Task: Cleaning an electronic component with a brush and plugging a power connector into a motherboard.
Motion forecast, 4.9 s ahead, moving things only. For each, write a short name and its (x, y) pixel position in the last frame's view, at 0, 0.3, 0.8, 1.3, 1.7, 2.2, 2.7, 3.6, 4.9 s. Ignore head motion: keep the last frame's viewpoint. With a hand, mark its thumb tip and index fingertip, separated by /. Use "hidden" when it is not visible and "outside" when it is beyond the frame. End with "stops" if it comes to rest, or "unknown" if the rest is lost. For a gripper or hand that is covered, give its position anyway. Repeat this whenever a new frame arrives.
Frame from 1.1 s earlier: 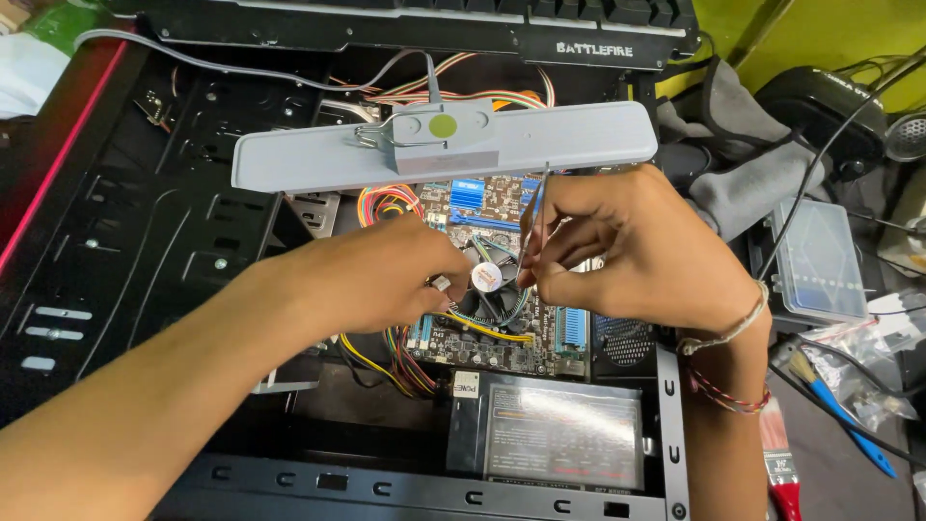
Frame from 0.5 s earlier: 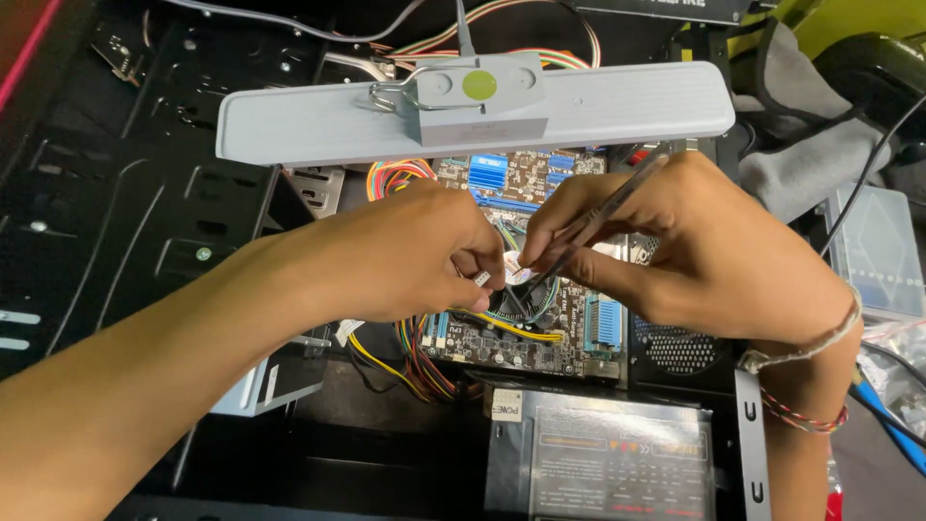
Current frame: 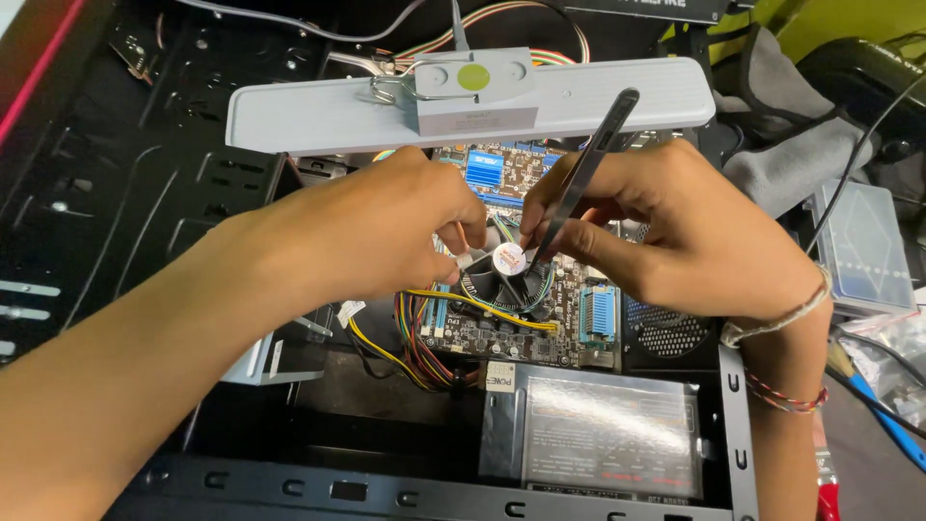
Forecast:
gray LED bar lamp: (473, 101) (473, 101) (474, 127) (462, 185) (464, 152) (466, 157) (496, 138) (493, 122) (465, 154)
black tweezers: (582, 177) (588, 169) (610, 162) (625, 164) (661, 136) (676, 136) (701, 104) (670, 110) (652, 116)
white power connector with cable: (463, 260) (343, 283) stops
left hand: (433, 262)/(472, 257) (489, 157)/(505, 65) (404, 177)/(430, 70) (397, 248)/(413, 145) (381, 246)/(416, 123) (388, 241)/(433, 116) (426, 219)/(470, 68) (430, 196)/(468, 36) (427, 196)/(421, 97)
right hand: (554, 223)/(530, 233) (561, 220)/(542, 238) (583, 224)/(559, 239) (593, 230)/(568, 245) (606, 211)/(583, 215) (612, 200)/(593, 215) (633, 177)/(611, 180) (622, 179)/(594, 180) (621, 200)/(592, 197)

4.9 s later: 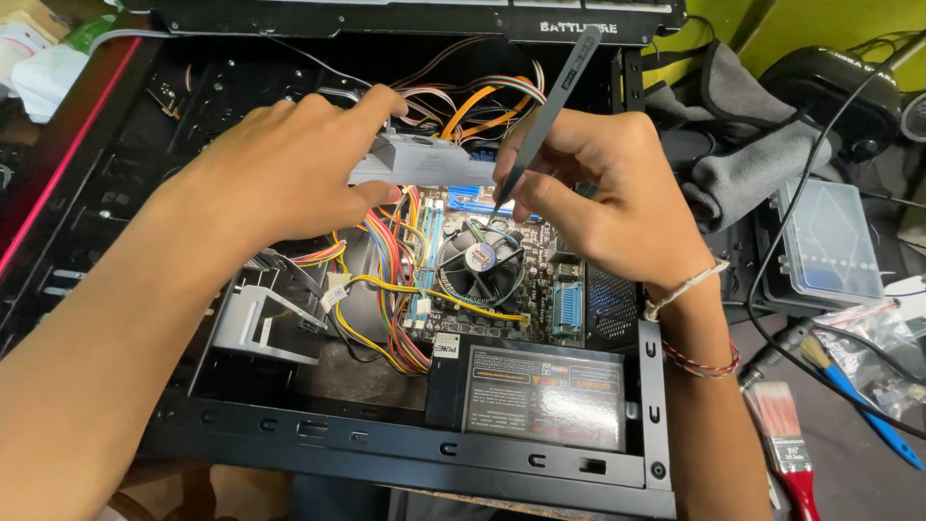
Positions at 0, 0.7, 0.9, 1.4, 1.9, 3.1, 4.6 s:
gray LED bar lamp: (427, 162) (450, 172) (454, 172) (447, 165) (452, 175) (437, 149) (403, 164)
black tweezers: (546, 120) (542, 126) (540, 126) (528, 119) (527, 123) (522, 129) (501, 159)
left hand: (393, 197)/(387, 117) (410, 220)/(392, 121) (430, 229)/(382, 169) (430, 195)/(405, 161) (433, 202)/(401, 164) (366, 152)/(378, 120) (392, 330)/(434, 309)
right hand: (532, 188)/(506, 186) (530, 188)/(505, 186) (528, 183)/(503, 190) (526, 182)/(503, 198) (522, 182)/(498, 191) (523, 193)/(500, 200) (493, 201)/(502, 216)

